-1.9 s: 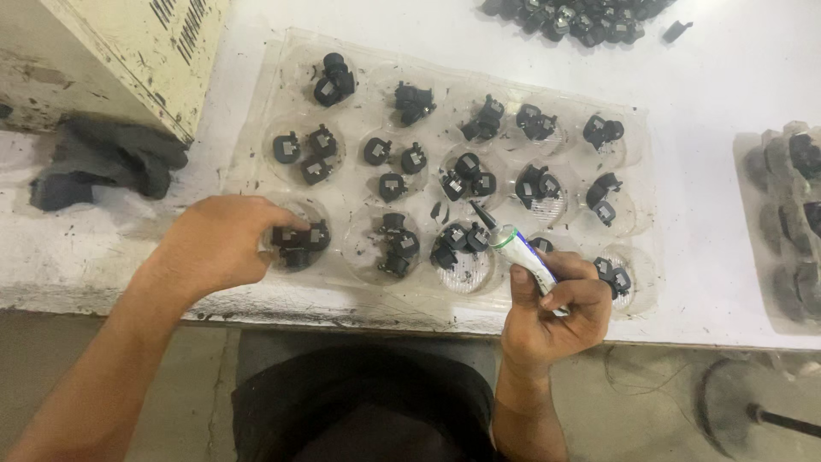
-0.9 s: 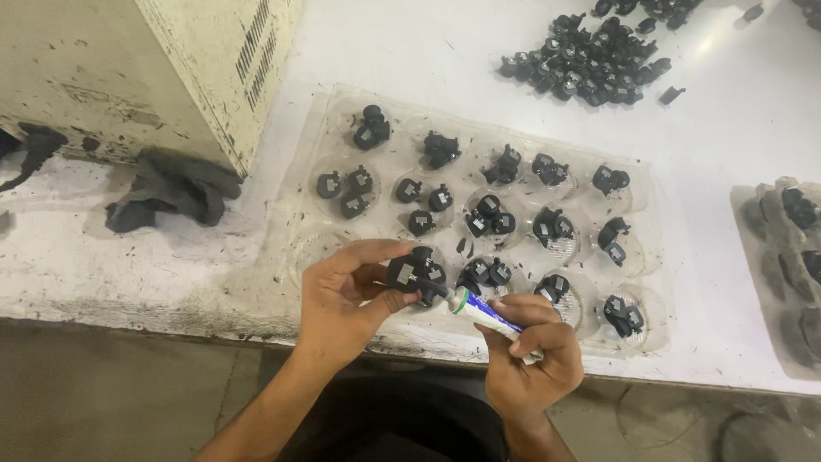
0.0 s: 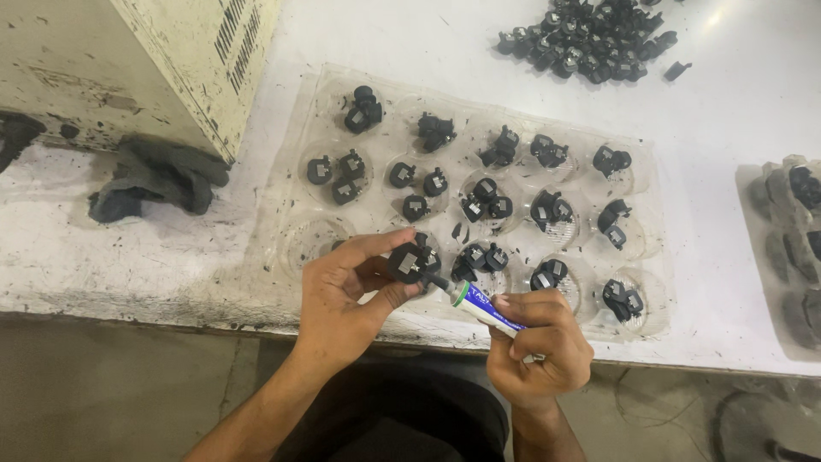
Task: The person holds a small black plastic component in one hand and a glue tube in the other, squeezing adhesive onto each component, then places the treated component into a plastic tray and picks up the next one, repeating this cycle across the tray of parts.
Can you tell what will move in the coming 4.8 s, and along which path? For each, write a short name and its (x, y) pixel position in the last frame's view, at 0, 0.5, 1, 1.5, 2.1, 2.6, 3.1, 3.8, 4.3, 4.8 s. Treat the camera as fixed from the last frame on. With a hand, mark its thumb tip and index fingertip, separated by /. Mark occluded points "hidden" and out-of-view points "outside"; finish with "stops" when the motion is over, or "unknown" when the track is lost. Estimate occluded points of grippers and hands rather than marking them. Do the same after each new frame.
white and blue glue tube: (485, 308) (487, 309) (493, 311) (490, 306) (492, 299) (497, 289) (492, 289) (489, 289) (509, 310) (500, 314)
small black plastic component: (408, 262) (405, 259) (423, 277) (419, 276) (391, 259) (305, 235) (309, 228) stops
small black plastic component: (325, 272) (325, 272) (325, 272) (325, 272) (325, 272) (325, 272) (332, 261) (343, 242) (420, 265) (419, 266)
left hand: (412, 287)/(410, 237) (409, 285)/(406, 234) (417, 296)/(422, 257) (409, 293)/(423, 259) (392, 280)/(392, 237) (298, 247)/(306, 221) (337, 274)/(299, 261) (354, 265)/(340, 223) (423, 284)/(420, 239) (422, 287)/(418, 242)
right hand: (490, 306)/(518, 343) (487, 305)/(516, 340) (498, 308)/(524, 346) (491, 302)/(519, 342) (484, 298)/(518, 330) (489, 293)/(526, 323) (487, 293)/(520, 324) (487, 305)/(523, 312) (504, 307)/(539, 338) (510, 316)/(529, 350)

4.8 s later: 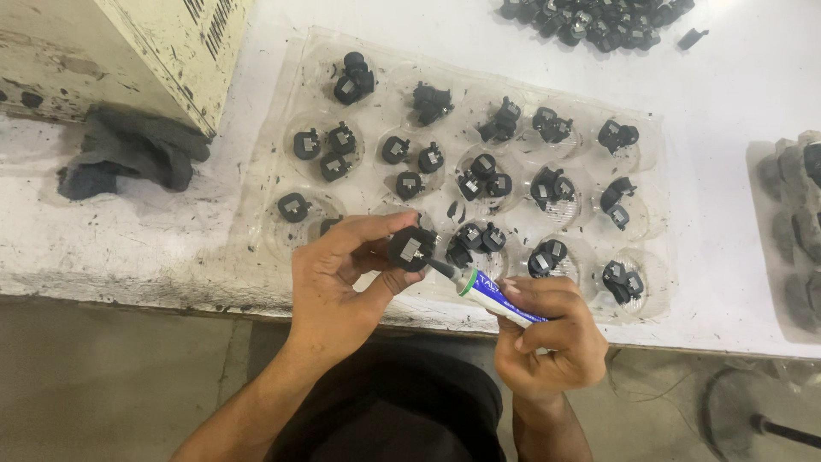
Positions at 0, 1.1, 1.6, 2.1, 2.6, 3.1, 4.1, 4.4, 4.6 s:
white and blue glue tube: (495, 298) (514, 286) (497, 293) (491, 294) (506, 282) (505, 283) (502, 217) (509, 246) (512, 262)
small black plastic component: (410, 248) (422, 262) (419, 265) (401, 262) (286, 226) (290, 246) stops
small black plastic component: (330, 227) (330, 227) (330, 227) (330, 227) (330, 227) (330, 227) (404, 155) (422, 192) (429, 203)
left hand: (414, 269)/(409, 222) (422, 284)/(422, 234) (411, 283)/(424, 247) (382, 276)/(412, 249) (296, 246)/(282, 207) (314, 260)/(271, 243) (407, 175)/(411, 131) (420, 208)/(422, 161) (425, 217)/(429, 169)
right hand: (506, 300)/(525, 336) (507, 283)/(541, 322) (497, 285)/(530, 332) (494, 288)/(522, 332) (498, 285)/(535, 320) (495, 286)/(531, 319) (496, 227)/(534, 244) (502, 248)/(538, 269) (502, 261)/(545, 291)

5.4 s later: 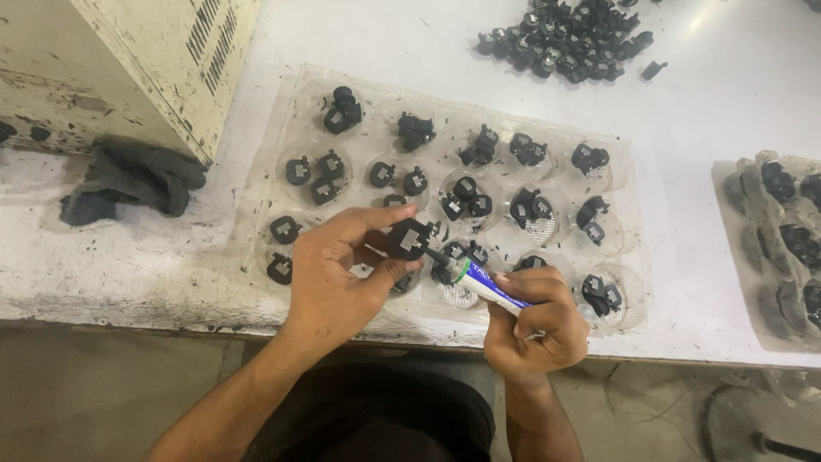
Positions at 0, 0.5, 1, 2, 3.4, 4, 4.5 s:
white and blue glue tube: (489, 287) (489, 289) (505, 291) (483, 289) (521, 289) (513, 288) (486, 324)
small black plastic component: (408, 239) (404, 238) (429, 257) (408, 257) hidden hidden (322, 246)
small black plastic component: hidden hidden hidden hidden hidden (373, 238) (397, 278)
left hand: (410, 257)/(412, 211) (409, 259)/(409, 211) (421, 274)/(428, 236) (391, 263)/(422, 244) (376, 247)/(413, 239) (389, 249)/(385, 222) (406, 291)/(398, 249)
right hand: (486, 282)/(521, 320) (485, 281)/(520, 322) (498, 286)/(534, 322) (480, 282)/(515, 322) (510, 292)/(547, 326) (504, 301)/(539, 321) (479, 321)/(514, 349)

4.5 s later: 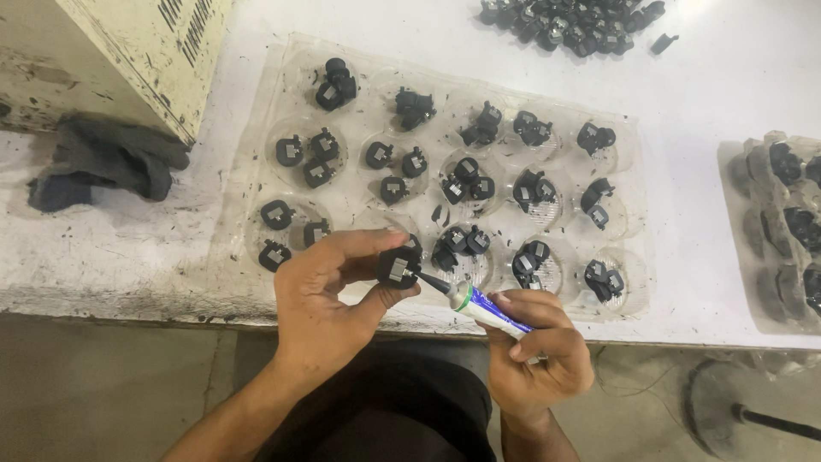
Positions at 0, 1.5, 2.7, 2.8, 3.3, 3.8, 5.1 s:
white and blue glue tube: (490, 314) (490, 304) (484, 299) (490, 290) (519, 280) (529, 284) (505, 307)
small black plastic component: (398, 267) (408, 266) (408, 272) (400, 256) (373, 224) hidden (375, 229)
small black plastic component: (394, 266) (394, 266) (394, 266) (394, 266) (394, 266) hidden (411, 265)
left hand: (407, 281)/(400, 238) (419, 294)/(413, 237) (399, 286)/(417, 252) (399, 276)/(402, 232) (358, 240)/(374, 213) (401, 263)/(385, 236) (412, 273)/(407, 235)
right hand: (482, 310)/(520, 340) (494, 302)/(521, 342) (487, 297)/(516, 334) (485, 289)/(522, 324) (506, 284)/(545, 314) (517, 286)/(554, 317) (495, 301)/(539, 330)

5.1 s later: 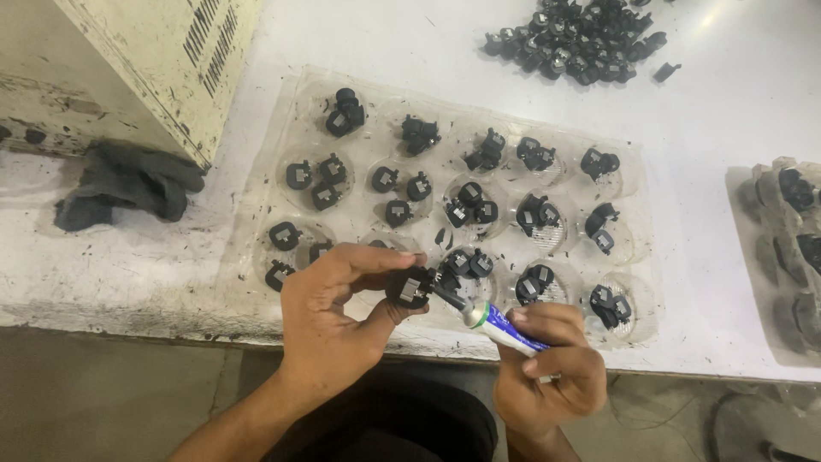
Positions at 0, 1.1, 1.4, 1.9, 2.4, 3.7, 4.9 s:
white and blue glue tube: (505, 331) (502, 341) (501, 337) (505, 334) (499, 326) (537, 300) (518, 267)
small black plastic component: (410, 287) (413, 283) (410, 278) (432, 299) (425, 292) (369, 284) (373, 289)
small black plastic component: (408, 266) (408, 266) (408, 266) (408, 266) (408, 266) (408, 266) (406, 191)
left hand: (412, 295)/(407, 258) (415, 306)/(416, 257) (411, 306)/(410, 254) (431, 325)/(435, 275) (415, 306)/(425, 270) (389, 294)/(359, 270) (423, 210)/(399, 159)
right hand: (496, 325)/(539, 356) (510, 331)/(530, 371) (501, 327)/(528, 372) (512, 324)/(534, 368) (503, 319)/(530, 366) (520, 299)/(555, 333) (504, 269)/(540, 286)

